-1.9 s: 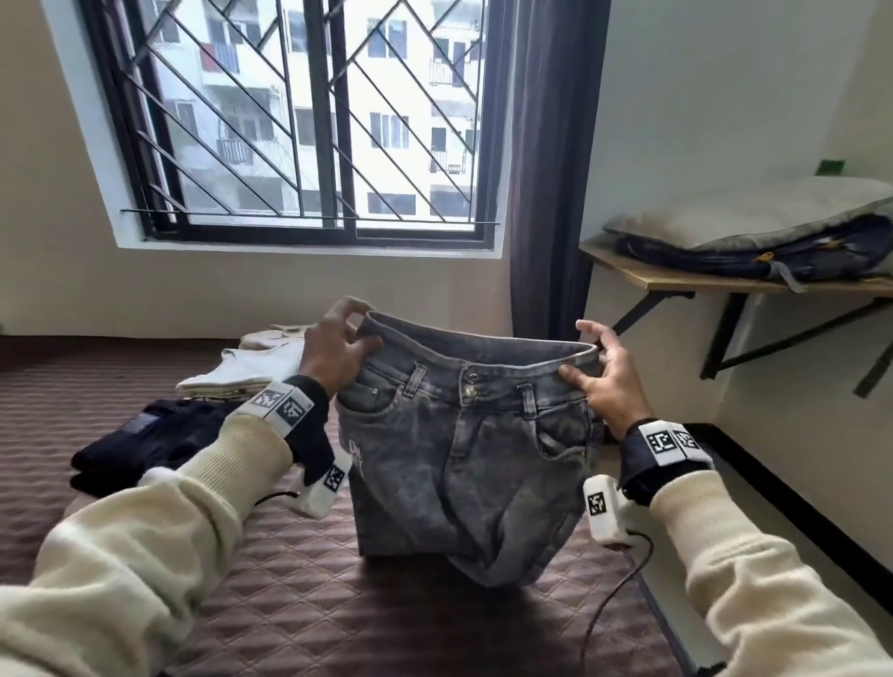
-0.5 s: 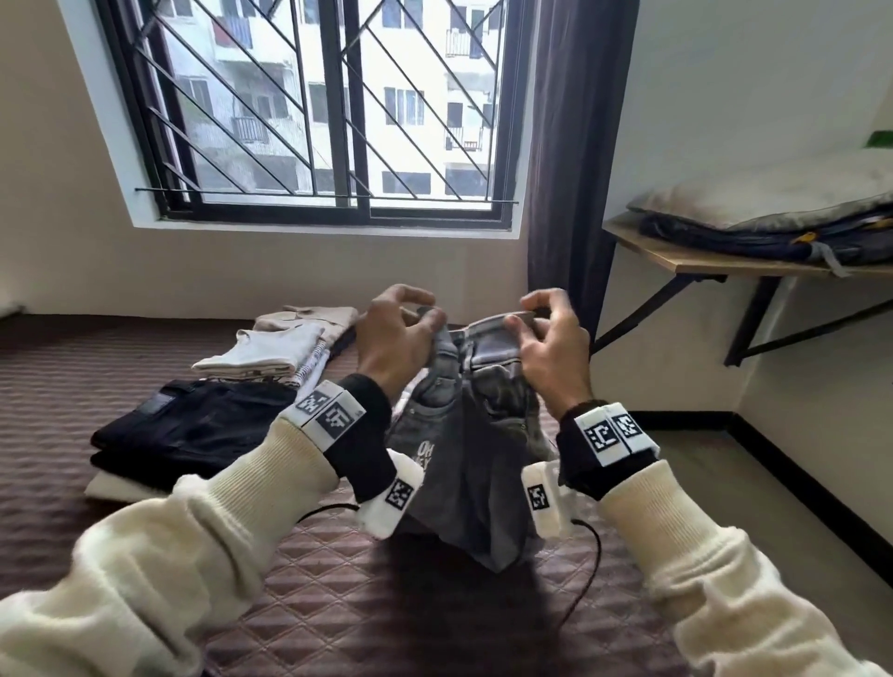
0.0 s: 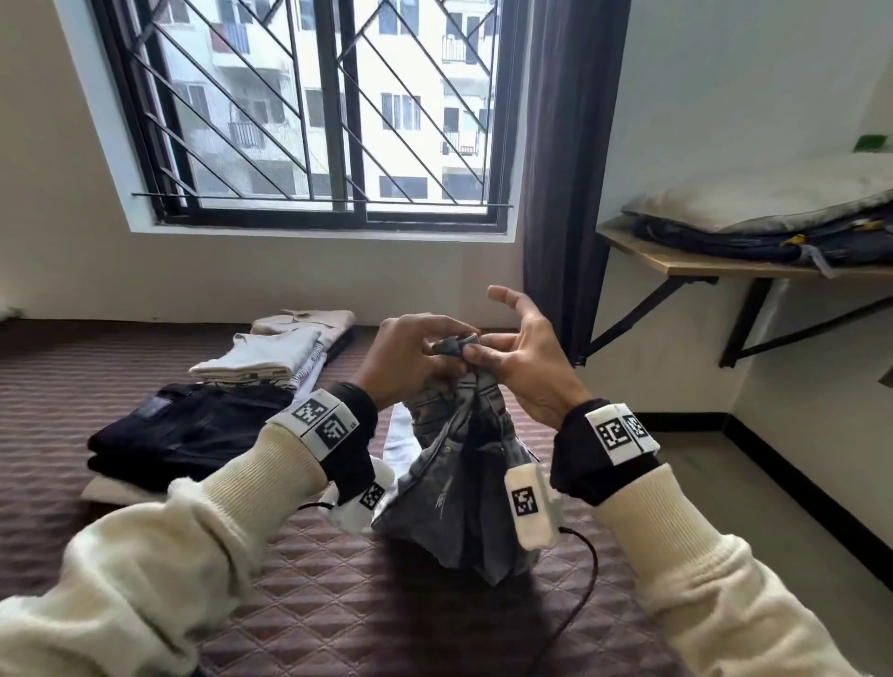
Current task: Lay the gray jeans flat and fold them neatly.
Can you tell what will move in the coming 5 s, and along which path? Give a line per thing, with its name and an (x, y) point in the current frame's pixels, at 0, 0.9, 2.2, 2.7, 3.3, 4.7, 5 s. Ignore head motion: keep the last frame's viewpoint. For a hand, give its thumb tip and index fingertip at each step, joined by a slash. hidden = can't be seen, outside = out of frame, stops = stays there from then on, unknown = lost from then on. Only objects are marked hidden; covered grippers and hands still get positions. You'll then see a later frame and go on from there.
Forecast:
gray jeans: (460, 468) (563, 234) (505, 242) (449, 315) (323, 498) (313, 566) (286, 561)
left hand: (462, 367)/(473, 333) (498, 90)/(497, 71) (311, 177)/(300, 167) (234, 202)/(236, 188) (83, 419)/(98, 409) (79, 493)/(39, 528) (56, 517)/(43, 529)
right hand: (464, 352)/(486, 295) (668, 280)/(670, 260) (693, 197)/(689, 214) (568, 311)/(564, 310) (405, 544)/(369, 513) (370, 510)/(374, 500) (244, 479)/(259, 472)

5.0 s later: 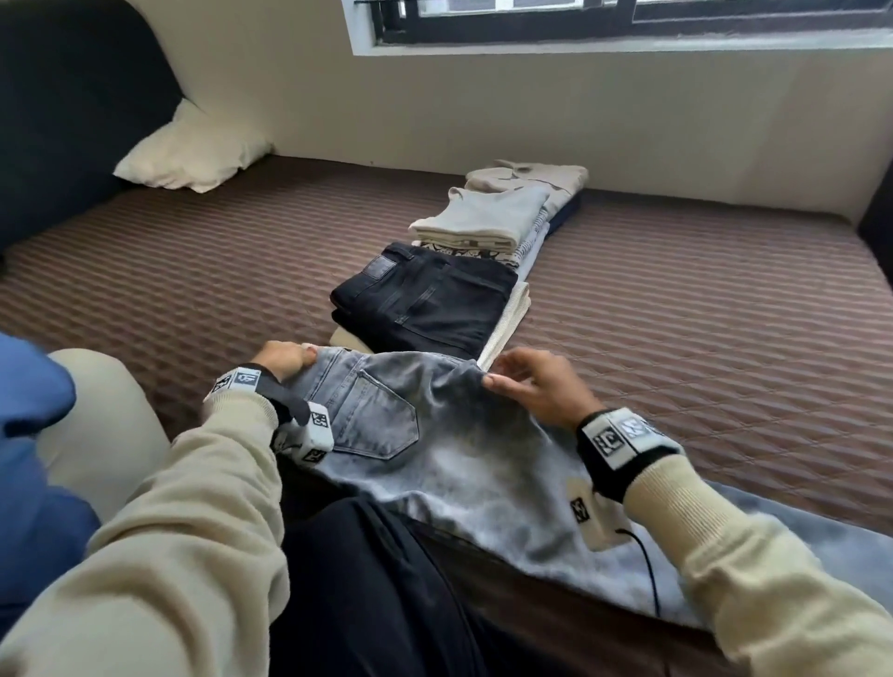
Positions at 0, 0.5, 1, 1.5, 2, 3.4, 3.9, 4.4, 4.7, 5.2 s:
gray jeans: (502, 461) (483, 460) (504, 481) (585, 515) (540, 489) (516, 481) (564, 496) (566, 490) (562, 504) (555, 502)
left hand: (313, 357)/(305, 362) (333, 347)/(323, 364) (289, 406)/(265, 374) (512, 358)/(500, 376) (764, 587)/(737, 537) (726, 548)/(712, 515) (730, 513)/(713, 490) (741, 538)/(719, 463) (775, 630)/(767, 543) (671, 516)/(667, 492)
right hand: (480, 380)/(491, 371) (488, 356)/(502, 364) (541, 487)/(540, 460) (677, 485)/(685, 476) outside outside outside outside outside outside

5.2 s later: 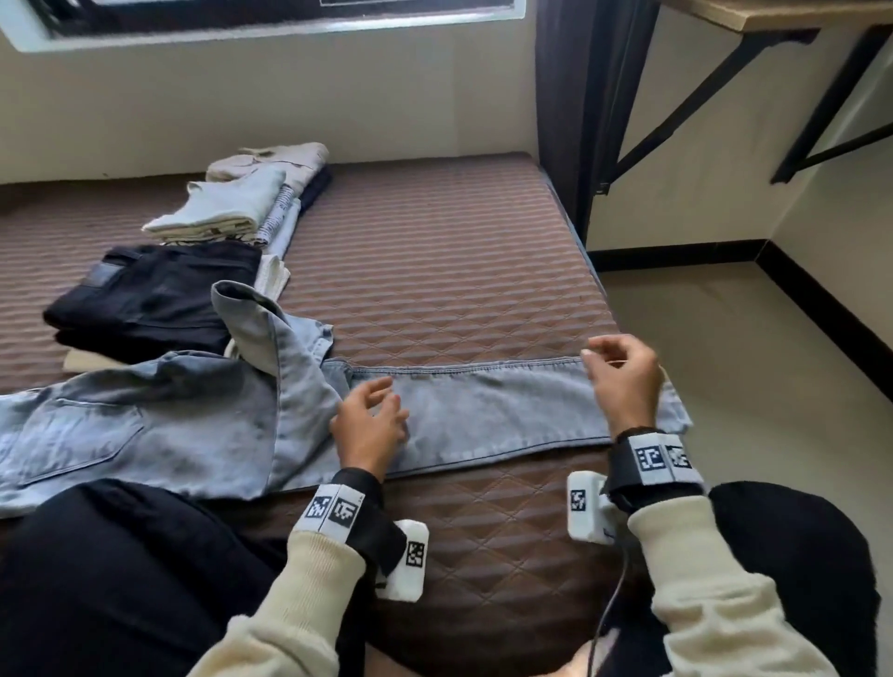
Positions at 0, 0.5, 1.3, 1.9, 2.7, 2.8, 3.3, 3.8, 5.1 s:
gray jeans: (300, 419) (330, 421) (299, 422) (307, 420) (321, 424) (322, 425) (324, 428) (317, 426) (247, 430)
left hand: (393, 394)/(390, 379) (296, 329)/(266, 342) (441, 459)/(436, 445) (427, 453)/(447, 413) (479, 476)/(488, 421) (488, 442)/(484, 403) (484, 447)/(476, 396) (483, 445)/(474, 397) (124, 345)/(161, 391)
right hand: (588, 353)/(589, 343) (458, 395)/(454, 392) (452, 361)/(437, 369) (609, 358)/(635, 335) (638, 346)/(665, 353) (631, 347)/(643, 342) (691, 401)/(725, 391) (636, 416)/(659, 422) (306, 465)/(286, 449)

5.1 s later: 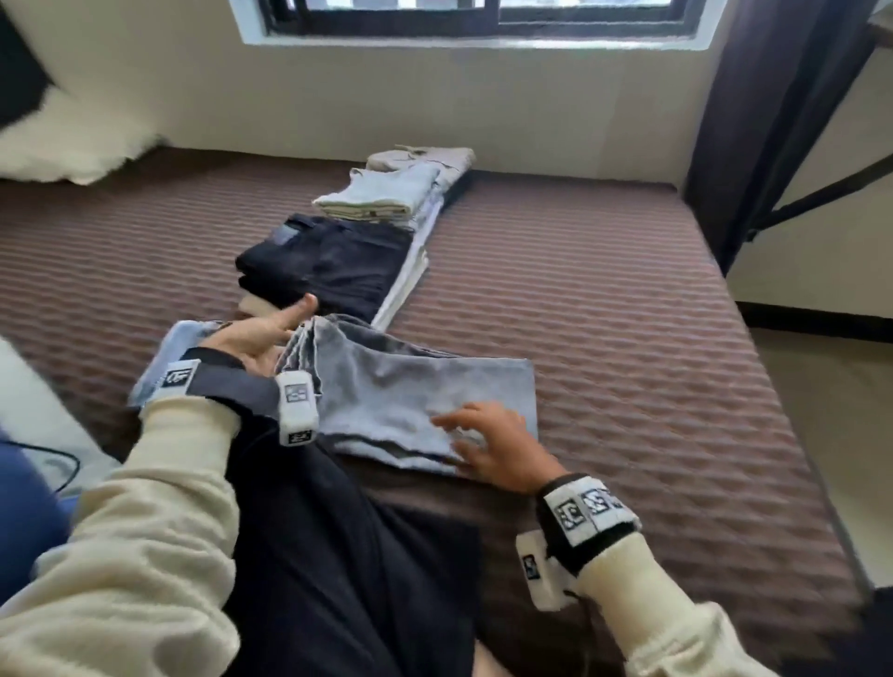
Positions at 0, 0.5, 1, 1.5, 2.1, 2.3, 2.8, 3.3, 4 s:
gray jeans: (391, 398) (357, 381) (350, 394) (379, 379) (611, 412) (600, 410) (583, 406) (578, 403) (596, 407)
left hand: (318, 298)/(332, 345) (243, 296)/(221, 300) (215, 358)/(178, 370) (244, 345)/(230, 338) (468, 353)/(462, 354) (442, 371)/(445, 369) (439, 366)/(432, 381) (439, 370)/(439, 384) (481, 375)/(423, 369)
right hand: (449, 443)/(429, 423) (551, 377)/(552, 363) (440, 388)/(457, 405) (486, 338)/(496, 333) (785, 414)/(796, 409) (801, 437)/(798, 425) (613, 330)/(626, 331) (617, 303)/(626, 300) (651, 435)/(650, 403)

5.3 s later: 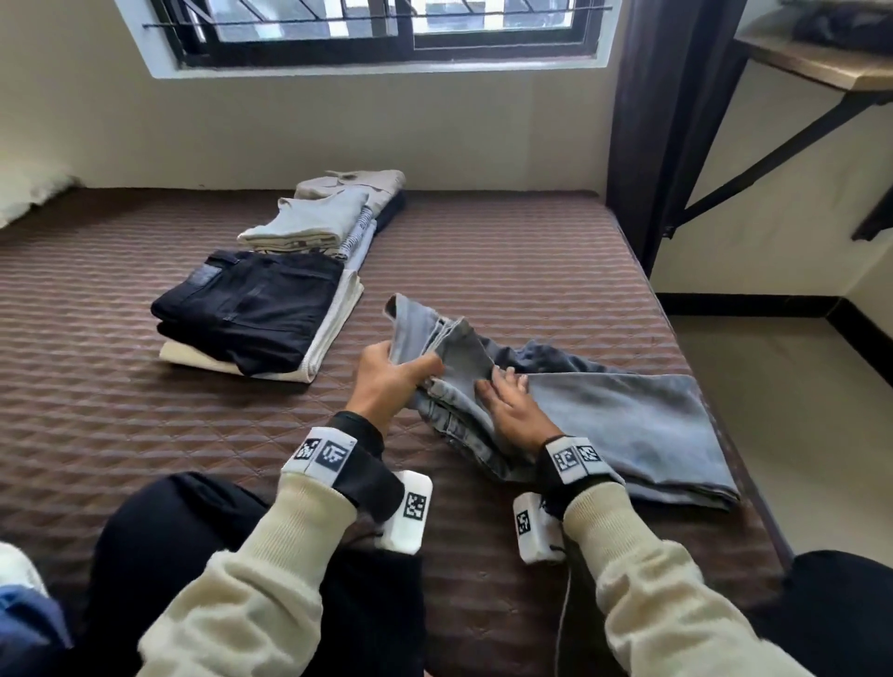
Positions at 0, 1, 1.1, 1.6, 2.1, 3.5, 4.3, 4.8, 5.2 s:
gray jeans: (558, 416) (631, 422) (633, 422) (631, 422) (538, 366) (519, 380) (515, 384) (516, 376) (516, 404)
left hand: (443, 363)/(432, 362) (602, 471)/(599, 422) (594, 444)/(589, 419) (568, 433)/(557, 427) (512, 421)/(500, 385) (441, 376)/(431, 404) (480, 325)/(467, 336) (469, 340)/(450, 383) (489, 400)/(488, 406)
right hand: (478, 381)/(489, 372) (746, 429)/(744, 431) (763, 421)/(769, 446) (655, 439)/(672, 465) (561, 389)/(574, 371) (610, 395)/(604, 413) (582, 335)/(586, 344) (540, 367)/(558, 388) (549, 406)/(556, 396)

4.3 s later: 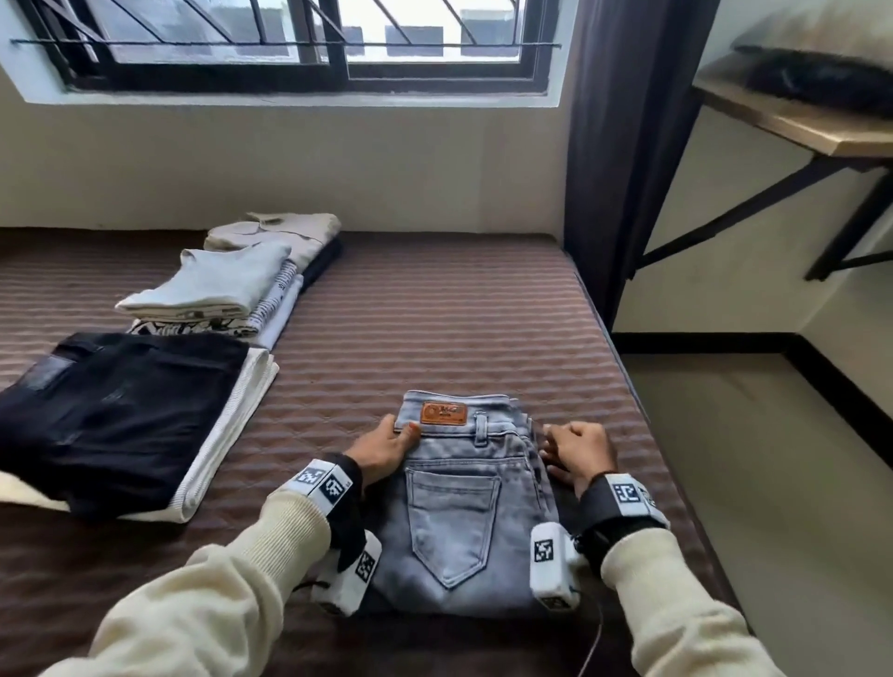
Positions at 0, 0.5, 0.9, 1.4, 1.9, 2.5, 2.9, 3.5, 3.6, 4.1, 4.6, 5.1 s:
gray jeans: (460, 503) (461, 493) (453, 573) (231, 427) (78, 383) (93, 395) (105, 397) (185, 420) (229, 429) (472, 461) (461, 463) (467, 456)
folded black jeans: (119, 416) (119, 416) (119, 416) (119, 416) (119, 416) (119, 416) (142, 461) (236, 501) (276, 504) (472, 556) stops
folded cream trousers: (202, 468) (202, 468) (202, 468) (202, 468) (202, 468) (202, 468) (200, 489) (248, 525) (280, 531) (474, 586) stops
left hand: (417, 424)/(403, 432) (399, 457)/(385, 490) (417, 567)/(419, 568) (194, 466)/(206, 428) (75, 403)/(61, 411) (29, 444)/(40, 492) (30, 444)/(94, 464) (148, 476)/(146, 486) (190, 478)/(184, 482) (410, 486)/(392, 448) (377, 486)/(390, 502) (390, 497)/(412, 504)
right hand: (542, 429)/(546, 444) (489, 489)/(515, 495) (499, 569)/(509, 542) (303, 400)/(296, 366) (126, 325)/(120, 299) (147, 338)/(195, 347) (188, 358)/(226, 368) (272, 419)/(289, 431) (313, 429)/(331, 444) (530, 557)/(551, 555) (553, 464)/(542, 476) (559, 444)/(551, 470)

